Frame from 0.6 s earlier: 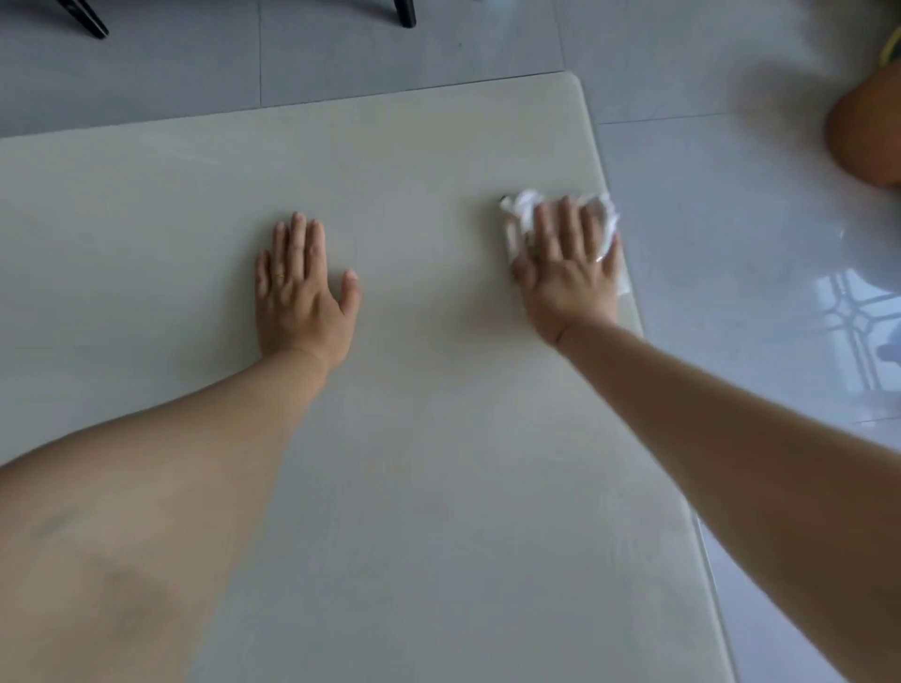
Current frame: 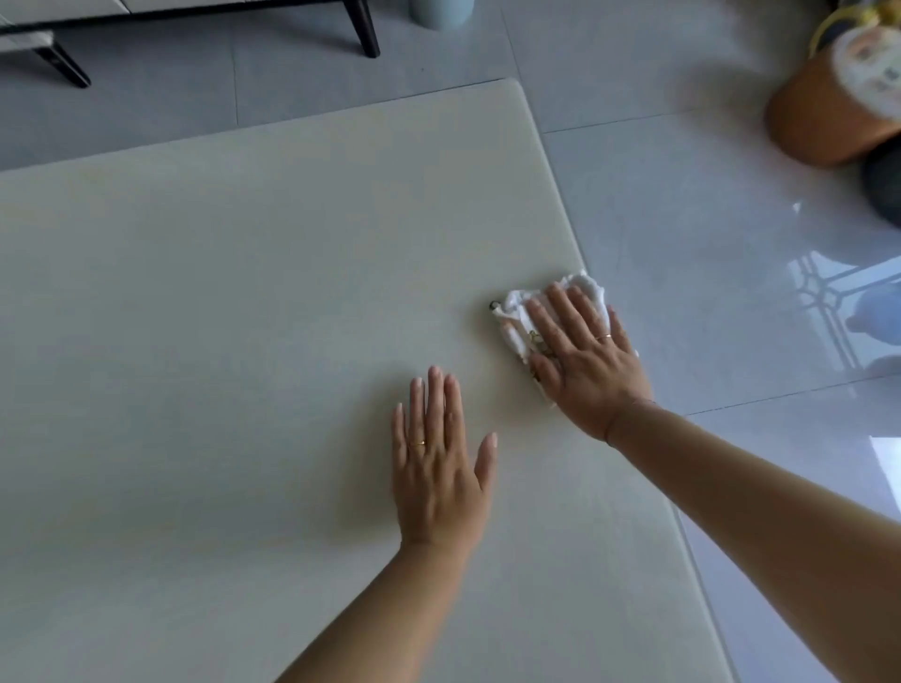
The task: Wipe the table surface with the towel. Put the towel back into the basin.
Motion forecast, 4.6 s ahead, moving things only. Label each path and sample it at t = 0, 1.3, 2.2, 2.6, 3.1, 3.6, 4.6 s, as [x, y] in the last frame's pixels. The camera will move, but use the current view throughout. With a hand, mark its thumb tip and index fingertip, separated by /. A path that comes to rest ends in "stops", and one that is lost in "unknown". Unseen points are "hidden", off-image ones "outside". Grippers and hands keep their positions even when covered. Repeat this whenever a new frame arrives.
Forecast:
white patterned towel: [555, 324] [587, 512] outside outside outside outside hidden
left hand: [483, 433]/[444, 385] [483, 456]/[444, 399] [527, 651]/[496, 574] [529, 654]/[497, 575] [532, 651]/[498, 573] outside unknown
right hand: [536, 348]/[539, 295] [553, 537]/[553, 471] outside/[639, 645] outside outside outside unknown

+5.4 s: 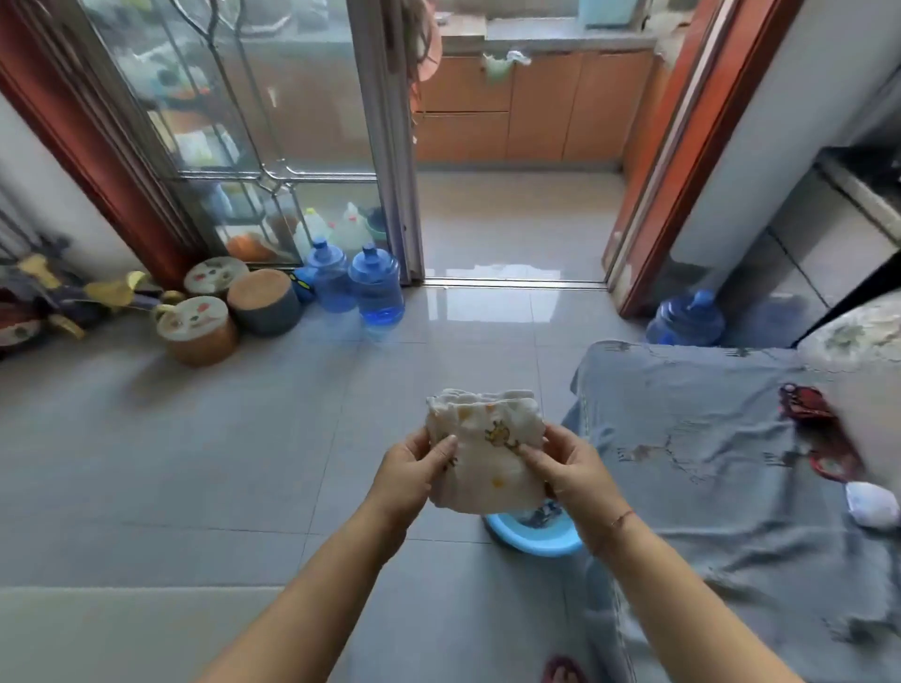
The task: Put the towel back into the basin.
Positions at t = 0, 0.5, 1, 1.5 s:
white patterned towel: [486, 452] [585, 500] [559, 542] [551, 549]
left hand: [454, 440]/[465, 429] [563, 492]/[572, 486] [541, 540]/[542, 545] [533, 538]/[521, 533]
right hand: [516, 448]/[507, 427] [611, 507]/[602, 489] [579, 552]/[575, 545] [570, 547]/[581, 544]

